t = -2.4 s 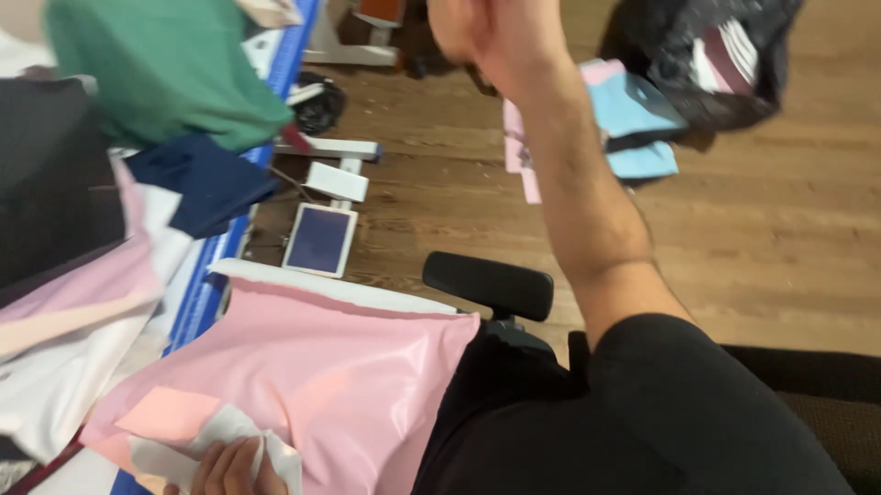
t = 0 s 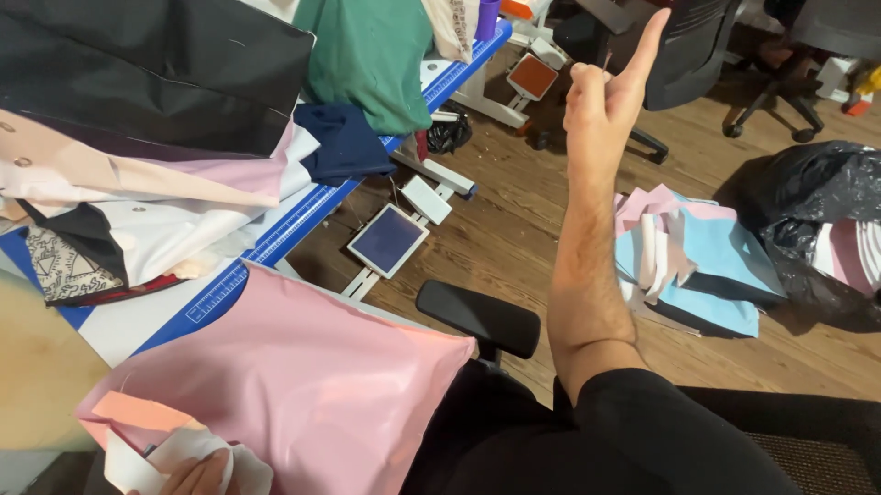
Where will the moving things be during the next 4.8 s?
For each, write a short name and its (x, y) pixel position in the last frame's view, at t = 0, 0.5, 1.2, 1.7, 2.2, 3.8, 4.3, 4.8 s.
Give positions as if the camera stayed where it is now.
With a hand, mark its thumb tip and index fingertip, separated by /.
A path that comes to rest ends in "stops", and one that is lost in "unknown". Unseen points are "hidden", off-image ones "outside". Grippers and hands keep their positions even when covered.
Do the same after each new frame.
pink and white fabric bag: hidden (331, 379) (301, 404) (301, 406) (293, 408) hidden hidden (308, 398)
right hand: (581, 70)/(663, 19) (319, 130)/(305, 102) (209, 248)/(186, 209) (215, 253)/(195, 217) (199, 266)/(172, 228) (201, 270)/(188, 223) (161, 265)/(153, 244) (122, 401)/(144, 415)

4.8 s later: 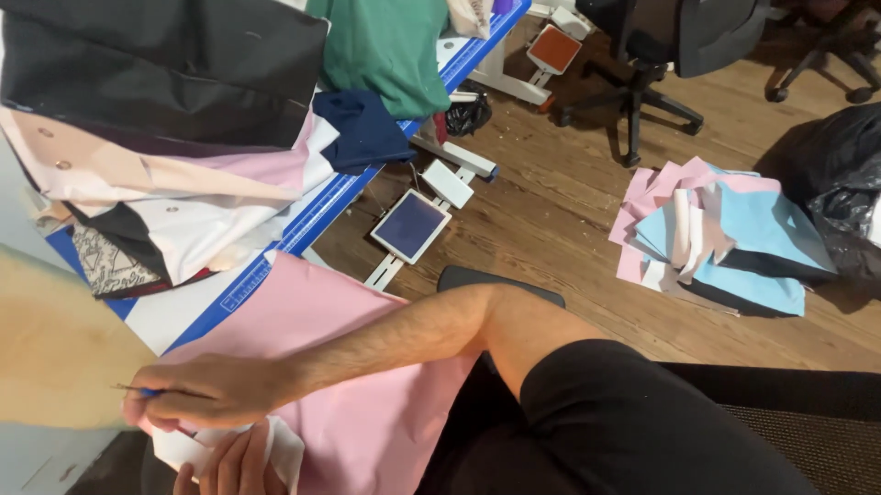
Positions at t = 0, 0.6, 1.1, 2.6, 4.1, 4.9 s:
pink and white fabric bag: (324, 406) (315, 405) (339, 390) (325, 385) (332, 409) (334, 402)
blue seam ripper: (145, 392) (160, 380) (230, 357) (643, 5) (218, 388) (236, 391)
left hand: (258, 458)/(256, 434) (247, 434)/(253, 404) (270, 426)/(268, 394) (261, 425)/(265, 403) (258, 427)/(263, 411) (258, 432)/(263, 412)
right hand: (140, 420)/(163, 432) (183, 373)/(167, 362) (216, 339)/(225, 364) outside (199, 368)/(201, 389) (202, 374)/(224, 395)

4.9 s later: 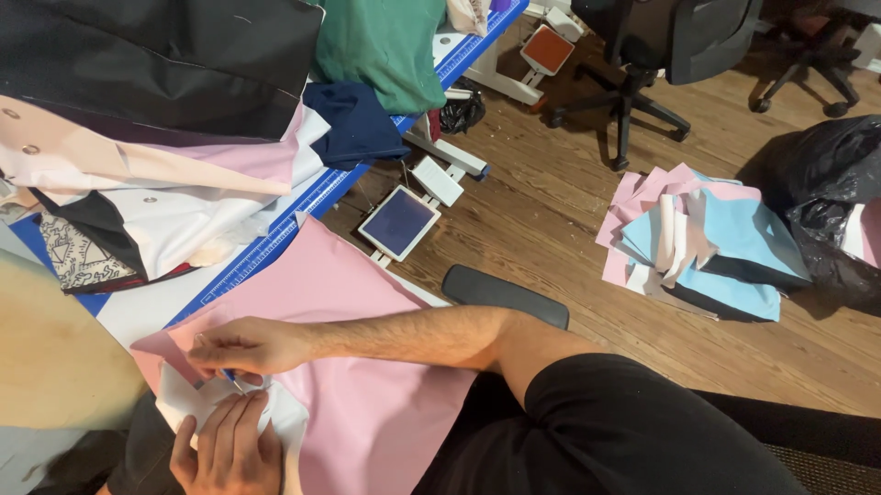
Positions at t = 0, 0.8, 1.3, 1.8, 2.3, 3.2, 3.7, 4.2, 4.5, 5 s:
pink and white fabric bag: (330, 388) (331, 397) (315, 371) (294, 420) (296, 408) (295, 407) (301, 401) (299, 402) (298, 399) (292, 405)
blue seam ripper: (230, 374) (198, 383) (230, 352) (237, 375) (289, 363) (278, 365) (299, 360) (285, 365) (303, 362) (290, 384)
left hand: (251, 417)/(257, 396) (245, 411)/(246, 394) (248, 404)/(252, 392) (232, 441)/(238, 425) (228, 438)/(230, 425) (236, 437)/(234, 429) (239, 439)/(236, 439) (251, 437)/(235, 443) (254, 427)/(239, 421) (244, 427)/(242, 423)
right hand: (195, 356)/(217, 378) (175, 356)/(195, 390) (199, 336)/(227, 350) (211, 354)/(235, 361) (304, 350)/(299, 334) (298, 367)/(288, 352) (321, 352)/(310, 335) (305, 368)/(295, 350) (324, 355)/(311, 338) (318, 379)/(301, 362)

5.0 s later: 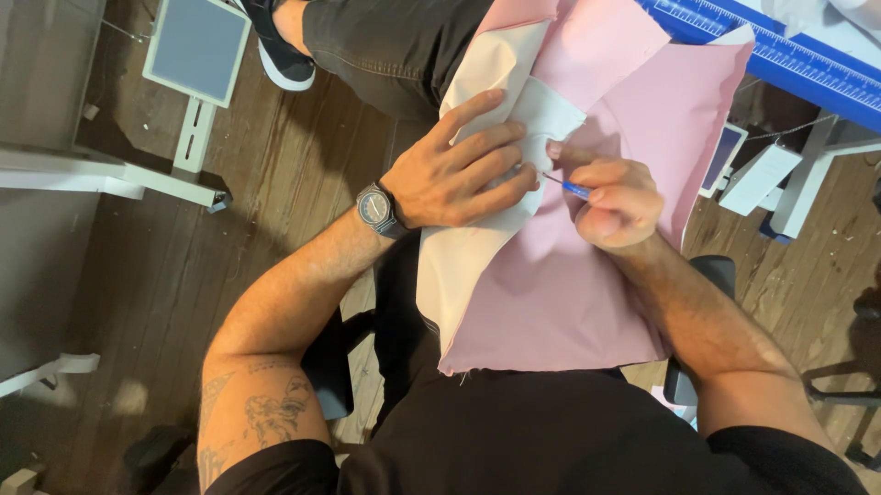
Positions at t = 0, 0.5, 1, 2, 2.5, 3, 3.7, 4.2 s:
pink and white fabric bag: (562, 209) (565, 204) (556, 204) (567, 201) (554, 188) (562, 168) (555, 176) (570, 202)
blue seam ripper: (578, 190) (583, 185) (557, 167) (619, 46) (545, 46) (534, 86) (549, 125) (510, 155)
left hand: (513, 168)/(524, 167) (500, 165)/(519, 170) (506, 163)/(510, 168) (476, 151)/(464, 135) (501, 165)/(504, 157) (476, 157)/(505, 140) (483, 157)/(495, 147) (479, 162)/(488, 153)
right hand: (608, 225)/(608, 188) (617, 215)/(611, 176) (555, 211)/(570, 179) (549, 91)/(554, 100) outside/(561, 31) (546, 9)/(532, 72) (580, 127)/(566, 100) (521, 182)/(533, 139)

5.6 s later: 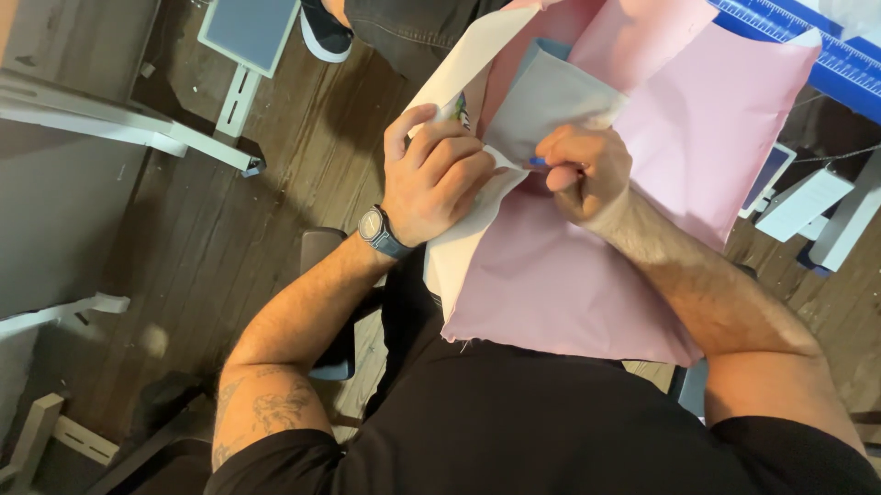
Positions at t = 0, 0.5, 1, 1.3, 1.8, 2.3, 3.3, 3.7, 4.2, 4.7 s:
pink and white fabric bag: (578, 231) (569, 202) (563, 208) (560, 209) (563, 209) (552, 218) (570, 226) (558, 240) (579, 223) (563, 237)
blue seam ripper: (538, 162) (574, 156) (576, 183) (570, 190) (566, 187) (551, 201) (579, 206) (556, 214) (580, 184) (577, 168)
left hand: (498, 171)/(489, 163) (525, 206)/(510, 184) (507, 195)/(513, 182) (510, 196)/(509, 186) (499, 193)/(505, 189) (494, 197)/(500, 190) (516, 209)/(514, 197) (514, 213)/(510, 198) (495, 216)/(516, 203) (488, 205)/(507, 198)
right hand: (562, 179)/(568, 145) (609, 159)/(599, 138) (592, 199)/(596, 165) (584, 212)/(588, 175) (577, 220)/(582, 191) (565, 230)/(573, 194) (598, 217)/(603, 189) (561, 235)/(578, 205) (611, 217)/(598, 179) (563, 187)/(569, 184)

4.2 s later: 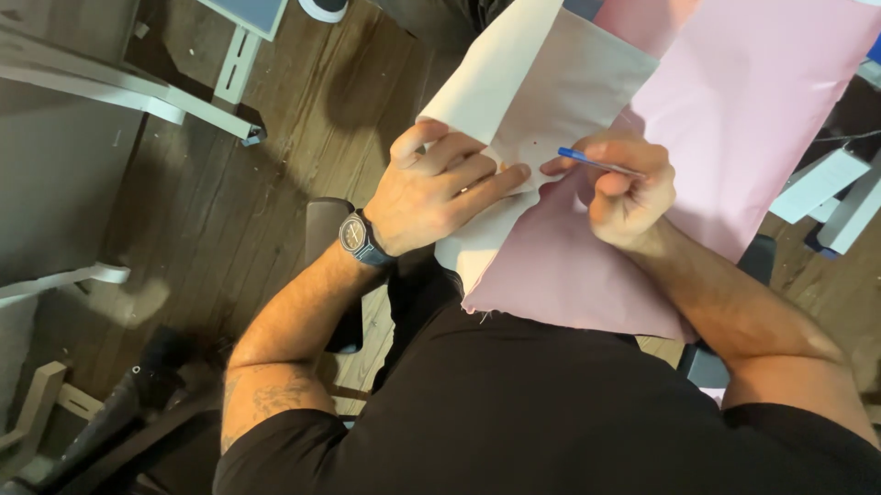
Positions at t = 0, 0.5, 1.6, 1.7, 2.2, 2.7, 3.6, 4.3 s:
pink and white fabric bag: (578, 199) (560, 214) (634, 117) (639, 120) (611, 137) (603, 146) (626, 106) (625, 99)
blue seam ripper: (580, 157) (576, 139) outside outside outside (579, 98) (617, 184) (600, 165)
left hand: (489, 192)/(511, 178) (482, 180)/(501, 172) (523, 103)/(517, 100) (528, 102)/(520, 96) (536, 134)/(536, 121) (558, 187)/(543, 171) (531, 197)/(549, 209) (543, 205)/(550, 201)
right hand: (612, 192)/(600, 151) (561, 160)/(567, 157) (632, 26)/outside (640, 47)/(699, 4) (598, 43)/(604, 4) (606, 93)/(582, 62) (652, 211)/(634, 159) (622, 193)/(616, 146)

